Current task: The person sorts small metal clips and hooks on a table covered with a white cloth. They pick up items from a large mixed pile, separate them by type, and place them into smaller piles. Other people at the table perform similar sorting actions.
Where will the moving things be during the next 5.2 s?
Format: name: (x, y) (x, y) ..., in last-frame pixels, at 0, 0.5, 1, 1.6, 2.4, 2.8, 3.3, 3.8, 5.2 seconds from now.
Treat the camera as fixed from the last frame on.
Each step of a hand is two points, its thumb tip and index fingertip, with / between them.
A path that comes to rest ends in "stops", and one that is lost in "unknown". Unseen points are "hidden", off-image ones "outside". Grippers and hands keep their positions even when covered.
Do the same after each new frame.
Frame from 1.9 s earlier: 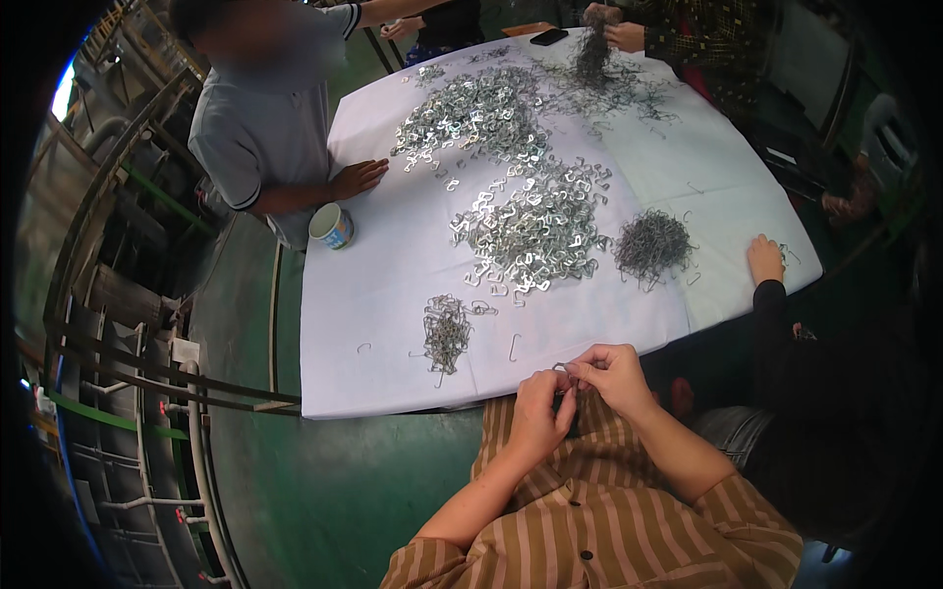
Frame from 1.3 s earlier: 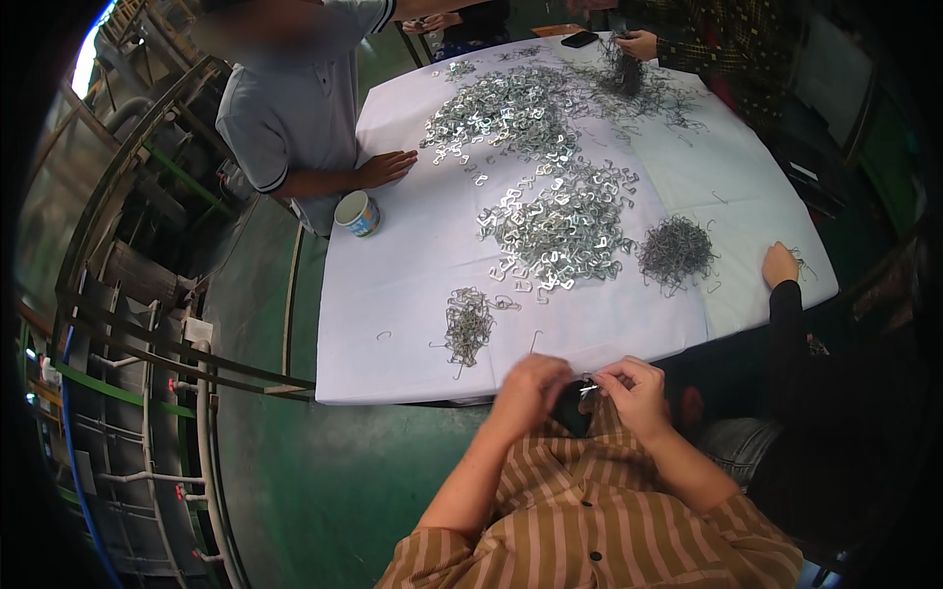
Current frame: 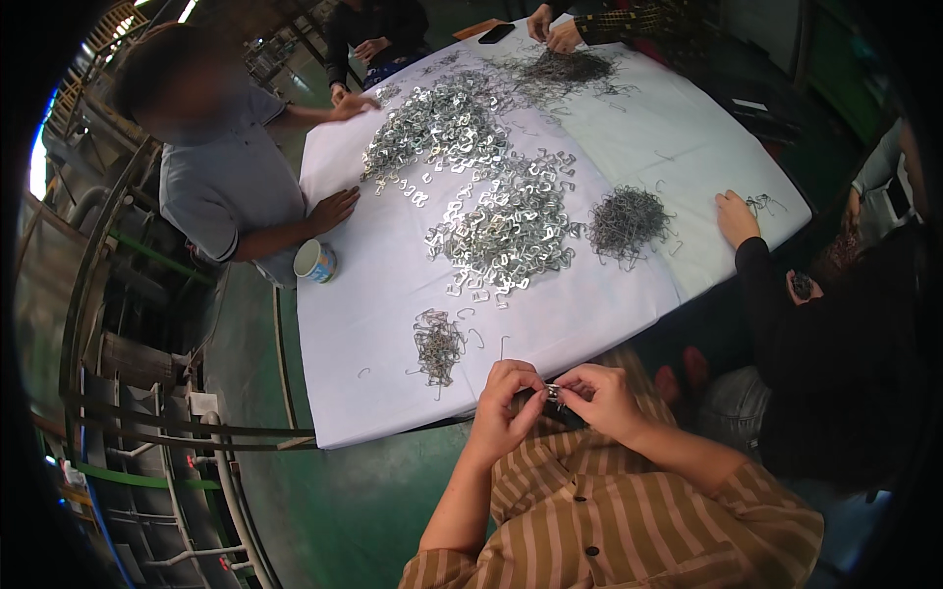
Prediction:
bunch of flat metal hooks and wire clips: (553, 395) (552, 395) (560, 395) (569, 378) (560, 366) (565, 374) (591, 365) (577, 405) (582, 416)
left hand: (541, 393)/(536, 387) (542, 392)/(541, 387) (545, 399)/(544, 397) (565, 383)/(561, 377) (501, 365)/(500, 361) (481, 335)/(481, 337) (489, 352)/(487, 353) (572, 435)/(571, 424) (566, 435)/(564, 431)
right hand: (561, 392)/(560, 385) (563, 390)/(564, 381) (565, 263)/(563, 255) (570, 347)/(559, 350) (571, 367)/(567, 363) (577, 370)/(573, 366) (605, 373)/(598, 365) (591, 426)/(582, 412) (580, 442)/(577, 434)

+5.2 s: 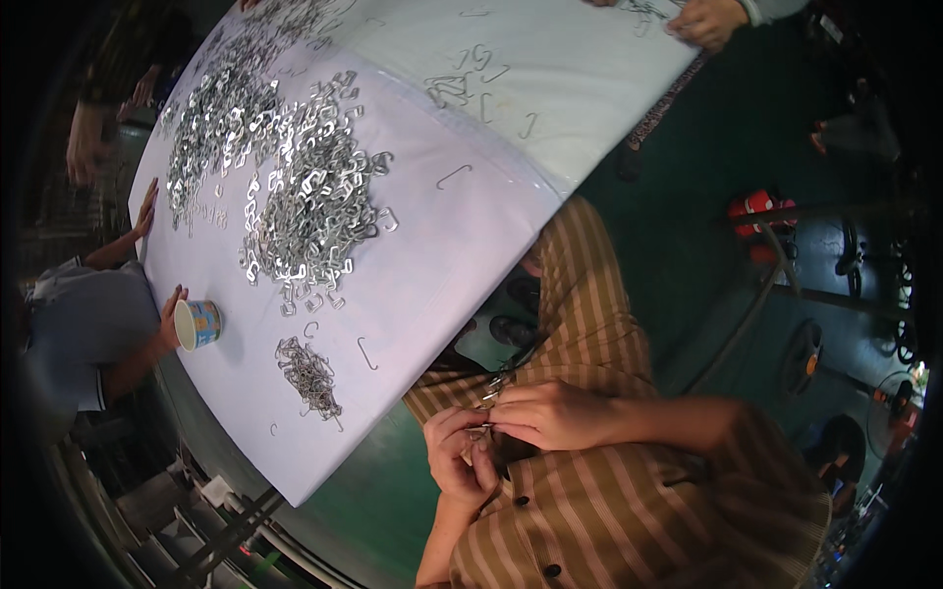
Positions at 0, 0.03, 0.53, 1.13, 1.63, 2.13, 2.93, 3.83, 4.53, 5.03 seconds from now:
bunch of flat metal hooks and wire clips: (489, 401) (490, 401) (499, 400) (497, 394) (481, 395) (475, 389) (466, 379) (426, 394) (434, 398) (374, 505)
left hand: (479, 434)/(473, 434) (479, 434)/(473, 433) (470, 436)/(465, 433) (470, 419)/(469, 418) (476, 405)/(473, 404) (477, 399)/(473, 402) (468, 389)/(462, 387) (456, 395)/(446, 396) (472, 376)/(450, 353) (493, 359)/(488, 342)
right hand: (501, 431)/(494, 423) (500, 431)/(492, 423) (503, 441)/(490, 425) (503, 334)/(500, 325) (389, 214)/(389, 205) (424, 236)/(422, 219) (433, 353)/(432, 344) (435, 392)/(405, 394) (399, 467)/(356, 484) (387, 471)/(342, 489)

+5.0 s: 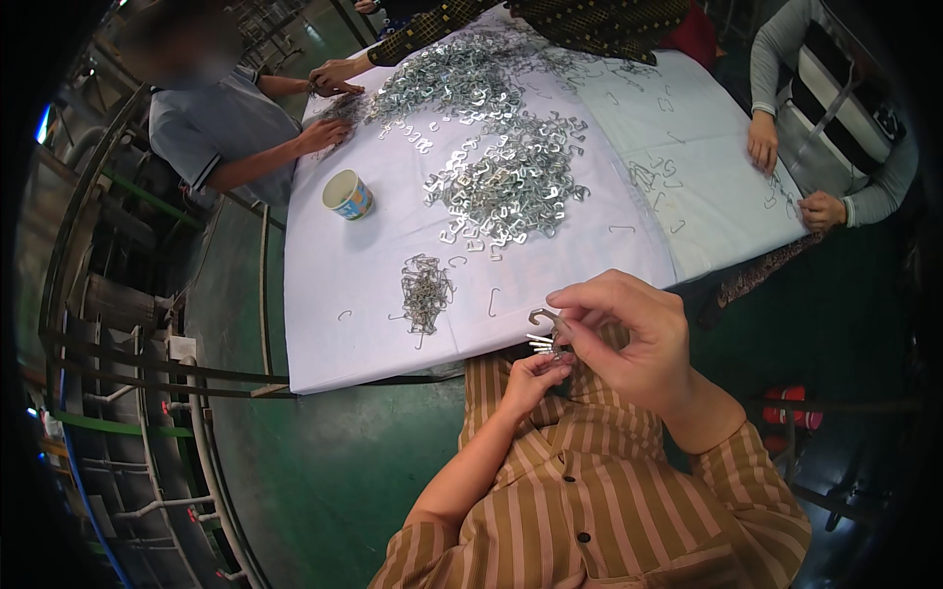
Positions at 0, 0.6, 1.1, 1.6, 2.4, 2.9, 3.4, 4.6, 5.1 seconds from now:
bunch of flat metal hooks and wire clips: (547, 336) (563, 330) (577, 347) (563, 362) (547, 383) (544, 383) (549, 381) stops
left hand: (566, 371)/(567, 359) (545, 381)/(547, 376) (475, 312)/(471, 307) (453, 273)/(455, 261) (461, 267)/(459, 269) (451, 259)/(453, 260) (456, 257)/(452, 257) (443, 226)/(442, 229) (356, 176)/(347, 173)
right hand: (571, 319)/(557, 300) (587, 312)/(576, 290) (600, 338)/(591, 322) (583, 361)/(572, 348) (564, 381)/(553, 370) stops

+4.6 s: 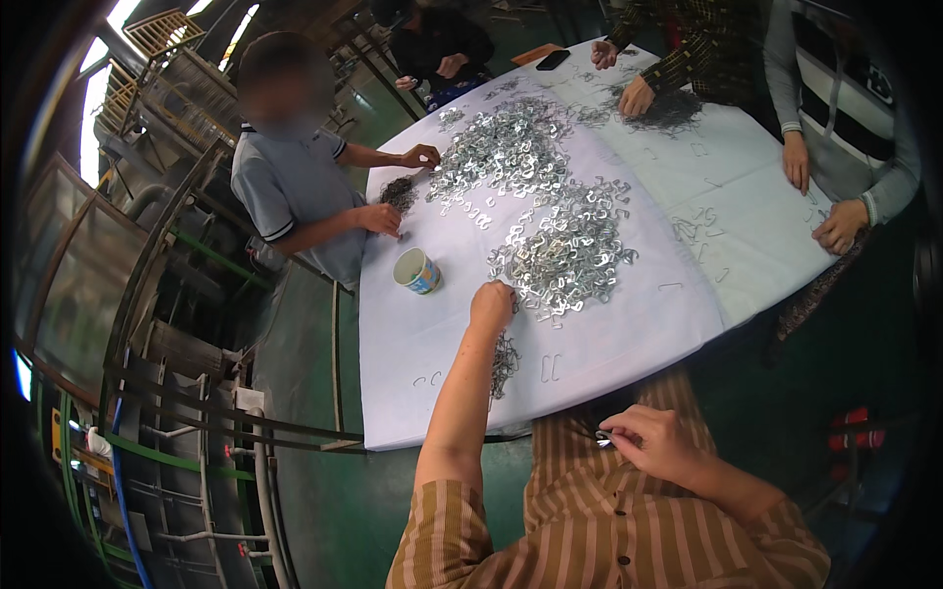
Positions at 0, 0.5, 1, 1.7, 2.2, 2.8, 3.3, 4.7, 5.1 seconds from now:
bunch of flat metal hooks and wire clips: (604, 437) (607, 433) (604, 438) (605, 433) (605, 433) (611, 422) (613, 415) (611, 424) (619, 425)
left hand: (508, 296)/(507, 298) (425, 253)/(416, 251) (572, 293)/(567, 269) (475, 349)/(477, 342) (512, 367)/(510, 366) (556, 374)/(555, 375) (609, 423)/(606, 418) stops
right hand: (617, 435)/(607, 425) (619, 434)/(610, 424) (615, 439)/(606, 429) (617, 433)/(608, 423) (618, 432)/(609, 423) (623, 422)/(617, 410) (624, 418)/(622, 404) (625, 323)/(626, 322) (637, 319)/(643, 323)

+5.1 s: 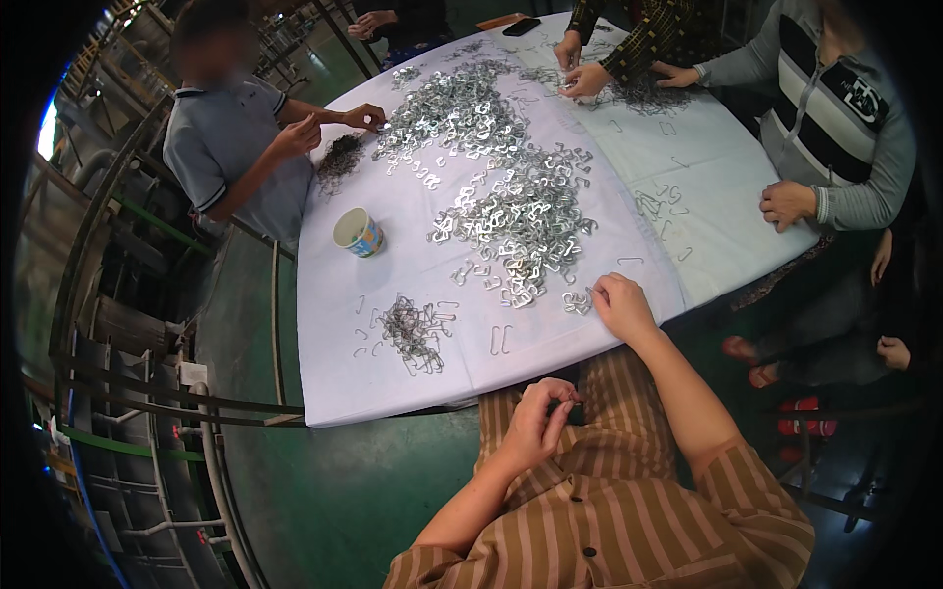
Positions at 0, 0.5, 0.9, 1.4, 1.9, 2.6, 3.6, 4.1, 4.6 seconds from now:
bunch of flat metal hooks and wire clips: (576, 403) (576, 400) (576, 398) (574, 397) (567, 380) (560, 371) (565, 383) stops
flat silver hook: hidden (590, 309) (593, 294) (586, 309) (561, 367) hidden hidden hidden hidden
left hand: (566, 406)/(565, 399) (568, 403)/(567, 397) (566, 400)/(566, 396) (565, 396)/(564, 393) (564, 389)/(561, 383) (565, 388)/(562, 382) (571, 396)/(565, 387) (576, 399)/(565, 385) (547, 391)/(544, 375)
right hand: (594, 292)/(600, 296) (599, 294)/(600, 299) (603, 290)/(596, 285) (592, 302)/(589, 305) (572, 367)/(569, 359) (575, 375)/(567, 359) (582, 382)/(574, 362) stops

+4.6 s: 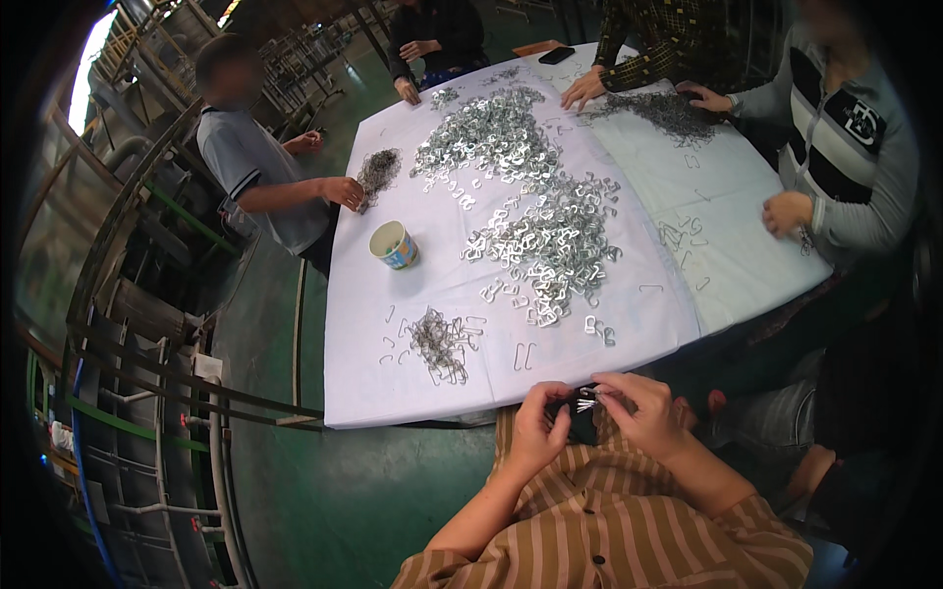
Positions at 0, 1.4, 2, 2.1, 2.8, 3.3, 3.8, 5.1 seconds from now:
flat silver hook: (609, 336) (609, 336) (609, 336) (609, 336) (609, 336) (607, 327) (600, 351) (582, 392)
left hand: (565, 407)/(564, 391) (475, 318)/(472, 318) (576, 400)/(571, 397) (576, 400)/(572, 396) (565, 403)/(564, 400) (574, 409)/(575, 405) (581, 412)/(580, 407) (584, 415)/(584, 409)
right hand: (605, 395)/(599, 376) (602, 403)/(596, 375) (598, 399)/(593, 370) (598, 399)/(592, 370) (605, 363)/(608, 345) (616, 334)/(616, 336) (606, 356)/(611, 354) (595, 401)/(598, 395)

